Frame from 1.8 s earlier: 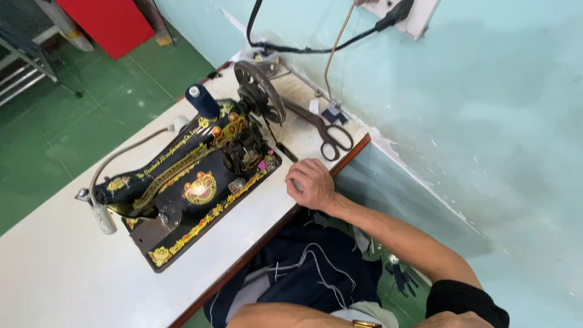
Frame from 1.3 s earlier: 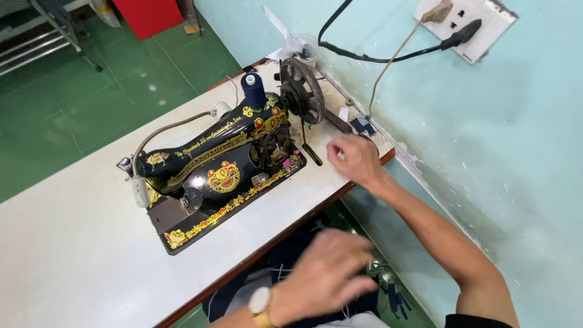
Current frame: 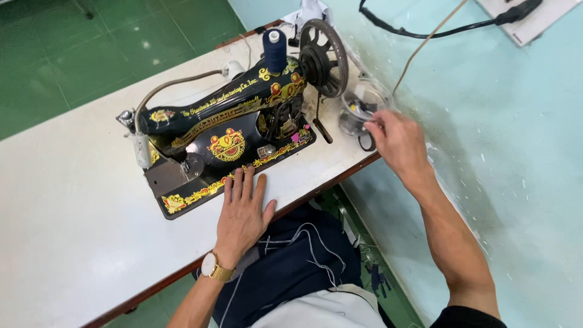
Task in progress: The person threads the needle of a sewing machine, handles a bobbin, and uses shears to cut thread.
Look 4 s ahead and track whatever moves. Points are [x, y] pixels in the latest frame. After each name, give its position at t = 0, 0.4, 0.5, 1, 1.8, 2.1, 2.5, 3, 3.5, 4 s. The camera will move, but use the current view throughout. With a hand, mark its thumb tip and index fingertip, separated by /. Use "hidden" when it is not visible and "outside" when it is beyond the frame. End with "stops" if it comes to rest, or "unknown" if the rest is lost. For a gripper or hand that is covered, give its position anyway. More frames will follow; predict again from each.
clear plastic cup of bobbins: [363, 108] [279, 161] [260, 169] [256, 189] [257, 188] [258, 187] [256, 186] [256, 188] [258, 181] [255, 177]
grey thread spool with yellow ends: hidden [254, 178] [254, 178] [254, 178] [268, 183] [257, 176] [261, 172] [265, 167] [270, 162] [263, 135]
left hand: [276, 201]/[264, 176] [251, 201]/[234, 176] [254, 203]/[228, 172] [242, 214]/[251, 207] [269, 192]/[269, 188] [255, 198]/[255, 188] [244, 189]/[241, 189] [255, 180]/[246, 182] [259, 176]/[256, 171] [228, 158]/[237, 145]
right hand: [366, 125]/[373, 121] [299, 181]/[295, 178] [281, 187]/[276, 184] [256, 206]/[259, 158] [261, 192]/[264, 163] [252, 199]/[266, 160] [253, 201]/[266, 161] [255, 199]/[266, 160] [255, 197]/[267, 160] [253, 205]/[271, 170]

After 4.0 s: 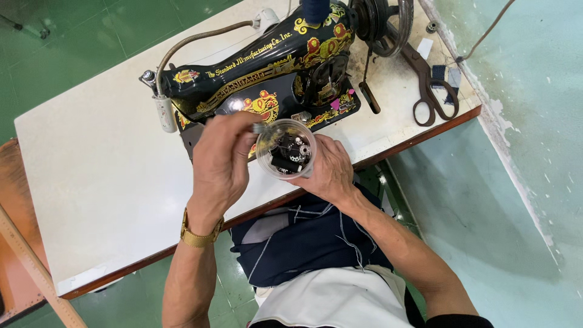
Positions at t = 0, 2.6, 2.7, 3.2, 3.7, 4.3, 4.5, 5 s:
navy blue thread spool: [315, 10] [315, 10] [315, 10] outside outside [361, 231] [338, 255] [345, 206]
grey thread spool with yellow ends: [258, 128] hidden [55, 186] [166, 183] [177, 188] [170, 196] stops
right hand: [282, 178]/[304, 142] [303, 138]/[296, 126] [313, 136]/[310, 122] [325, 24]/outside outside [368, 244]/[353, 208] [342, 267]/[327, 237] [343, 223]/[354, 197]

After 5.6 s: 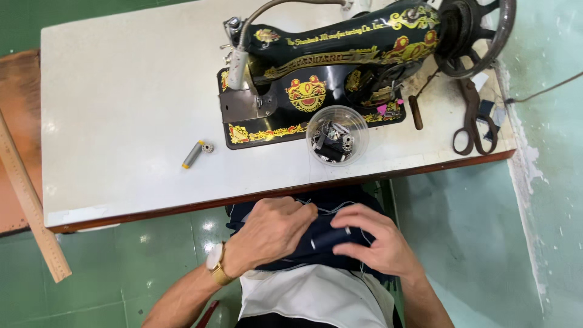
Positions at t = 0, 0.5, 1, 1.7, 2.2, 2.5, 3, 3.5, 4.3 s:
clear plastic cup of bobbins: [337, 136] [337, 136] [337, 136] [337, 136] [337, 136] [337, 136] [337, 136] [337, 136] [325, 133]
navy blue thread spool: [332, 239] [348, 234] [351, 215] outside outside outside hidden hidden hidden
left hand: [313, 222]/[309, 226] [318, 248]/[318, 251] [340, 229]/[338, 231] outside outside outside [463, 319]/[463, 312] [289, 236]/[298, 226] [290, 176]/[280, 151]
right hand: [336, 248]/[336, 224] [351, 243]/[344, 219] [353, 234]/[357, 212] outside outside outside outside [435, 114]/[450, 100] [328, 166]/[337, 145]

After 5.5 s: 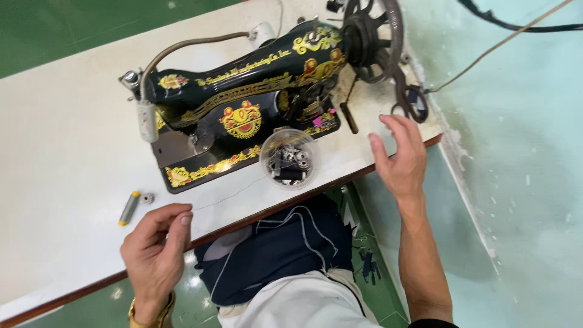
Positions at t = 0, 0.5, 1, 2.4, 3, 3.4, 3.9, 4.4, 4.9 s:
clear plastic cup of bobbins: [289, 158] [289, 158] [289, 158] [289, 158] [367, 138] [385, 58] [382, 65] stops
small metal bobbin: [148, 198] [148, 198] [148, 198] [148, 198] [148, 198] [148, 198] [148, 198] [148, 198] [179, 185]
large dark metal shears: [404, 96] [399, 93] [440, 192] [408, 121] [409, 80] [408, 95] [404, 96] [409, 98] [409, 98]
left hand: [187, 214]/[188, 208] [201, 195]/[204, 188] [193, 212]/[195, 210] [223, 244]/[206, 212] [364, 168]/[353, 167] [376, 93]/[377, 90] [320, 234]/[319, 224] [136, 225]/[117, 220] [114, 221]/[105, 216]
right hand: [370, 138]/[379, 117] [401, 107]/[400, 90] [446, 232]/[414, 199] [405, 147]/[406, 140] [404, 105]/[416, 87] [408, 110]/[418, 92] [408, 113]/[409, 107] [179, 200]/[173, 199] [180, 187]/[179, 180]

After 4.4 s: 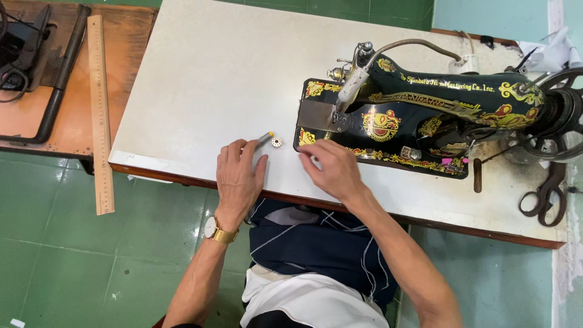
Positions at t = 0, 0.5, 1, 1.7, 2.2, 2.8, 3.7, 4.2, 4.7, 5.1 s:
grey thread spool with yellow ends: [261, 140] [255, 136] [286, 148] [346, 161] [378, 147] [393, 156] [454, 140] [502, 117] [573, 59] [546, 72]
small metal bobbin: [276, 142] [304, 143] [311, 156] hidden hidden [310, 155] stops
left hand: [263, 153]/[256, 142] [252, 141]/[250, 134] [284, 155]/[284, 144] [336, 163]/[342, 155] [331, 148]/[336, 154] [376, 165]/[381, 157] [339, 110]/[347, 120] [365, 126]/[369, 130] [415, 116]/[417, 122] [340, 102]/[344, 109]
right hand: [303, 155]/[300, 151] [303, 146]/[305, 140] [306, 160]/[310, 148] [354, 161]/[346, 151] [395, 146]/[385, 140] [405, 155]/[399, 145] [475, 146]/[472, 120] [509, 122]/[513, 98] outside [422, 112]/[420, 96]

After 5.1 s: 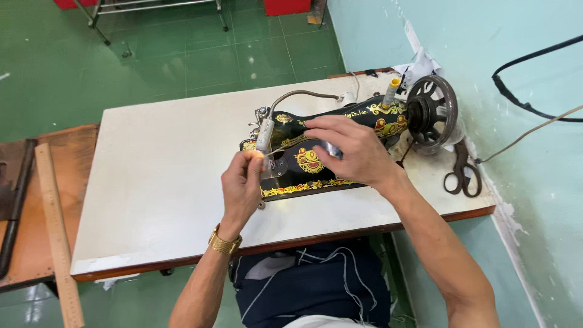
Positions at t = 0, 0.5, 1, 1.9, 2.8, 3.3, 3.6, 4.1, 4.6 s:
left hand: [257, 157]/[263, 161] [200, 104]/[206, 108] [222, 129]/[224, 132] [243, 148]/[249, 151] [271, 178]/[271, 178] [284, 196]/[286, 195] [287, 186]/[294, 176] [302, 205]/[301, 206] [301, 210]/[302, 210]
right hand: [314, 145]/[307, 136] [289, 104]/[289, 105] [286, 109]/[287, 111] [290, 104]/[290, 104] [282, 162]/[277, 162] [286, 169]/[282, 168] [298, 181]/[300, 189] [352, 209]/[349, 209] [452, 180]/[454, 175]

